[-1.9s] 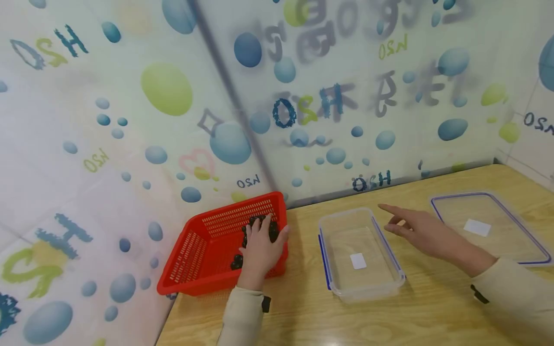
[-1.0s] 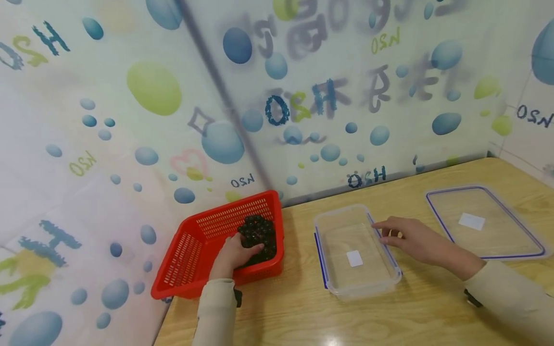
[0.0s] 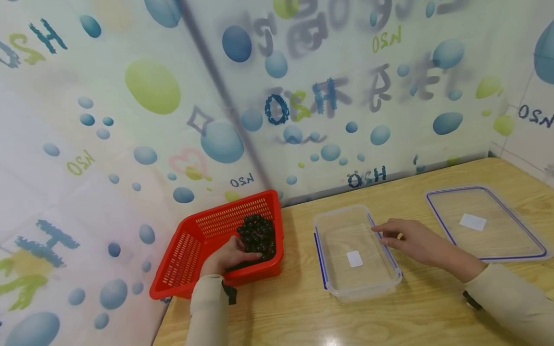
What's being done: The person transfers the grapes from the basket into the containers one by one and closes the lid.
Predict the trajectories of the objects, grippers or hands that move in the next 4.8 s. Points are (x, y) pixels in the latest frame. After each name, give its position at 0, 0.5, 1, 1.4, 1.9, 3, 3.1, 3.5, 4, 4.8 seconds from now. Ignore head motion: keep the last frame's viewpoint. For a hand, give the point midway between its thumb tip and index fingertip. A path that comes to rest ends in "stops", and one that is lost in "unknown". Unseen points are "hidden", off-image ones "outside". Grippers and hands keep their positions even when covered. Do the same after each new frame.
elongated bunch of dark grapes: hidden (246, 255) (230, 239) (261, 212) (332, 209) (352, 231) (353, 233) (359, 241) (354, 232) (355, 234)
left hand: (248, 252) (250, 260) (233, 236) (256, 214) (320, 208) (346, 229) (348, 230) (362, 240) (356, 229) (357, 235)

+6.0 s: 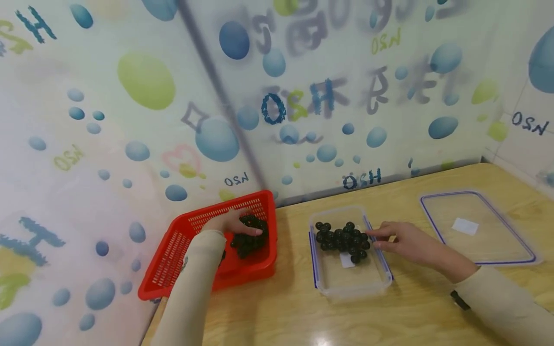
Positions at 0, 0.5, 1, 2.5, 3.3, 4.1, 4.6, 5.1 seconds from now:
round bunch of dark grapes: (250, 236) (255, 233) (254, 232) (309, 222) (338, 239) (359, 262) stops
left hand: (253, 222) (253, 227) (250, 226) (301, 223) (332, 240) (355, 263) stops

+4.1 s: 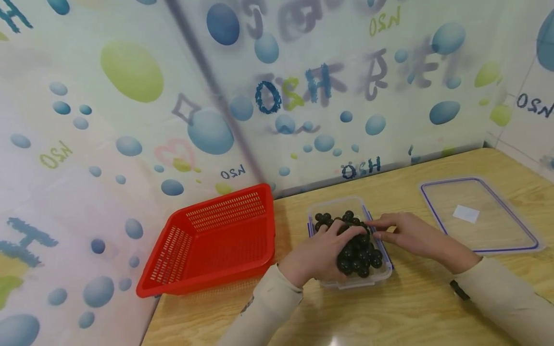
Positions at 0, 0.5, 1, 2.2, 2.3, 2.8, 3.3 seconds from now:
left hand: (354, 256) (354, 251) (357, 254) (365, 243) (366, 246) (359, 257) (361, 251)

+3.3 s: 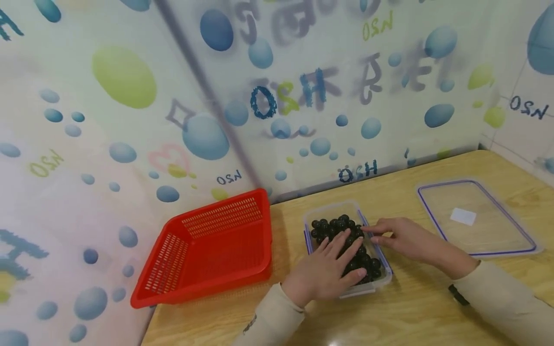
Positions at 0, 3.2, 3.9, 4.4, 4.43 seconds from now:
round bunch of dark grapes: (361, 265) (323, 286) stops
clear lid with blue seal: (473, 217) (445, 189) (339, 227) (342, 235) (342, 235)
left hand: (359, 255) (394, 201) (297, 232) (298, 238) (298, 238)
right hand: (362, 235) (481, 170) (363, 209) (364, 220) (364, 220)

